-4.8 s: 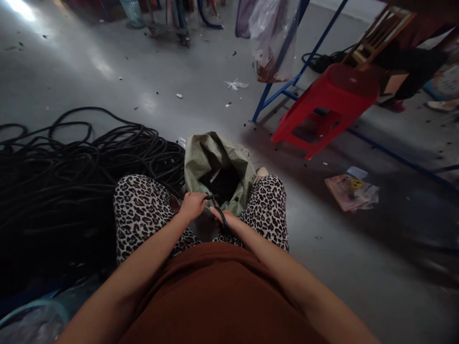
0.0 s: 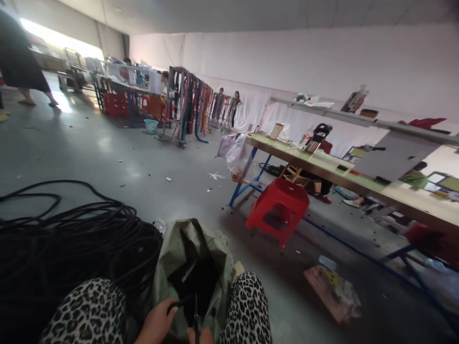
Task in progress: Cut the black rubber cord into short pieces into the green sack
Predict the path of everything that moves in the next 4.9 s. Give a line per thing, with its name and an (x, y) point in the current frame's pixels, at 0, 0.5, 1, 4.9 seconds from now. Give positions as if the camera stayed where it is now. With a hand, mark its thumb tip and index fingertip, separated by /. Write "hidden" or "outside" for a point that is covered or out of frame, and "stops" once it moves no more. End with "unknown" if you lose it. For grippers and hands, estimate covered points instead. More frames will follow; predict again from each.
black-handled scissors: hidden (199, 330) (195, 334) (195, 341)
left hand: (173, 308)/(180, 303) (176, 299)/(181, 297) (175, 301)/(179, 294) (172, 310)/(178, 301)

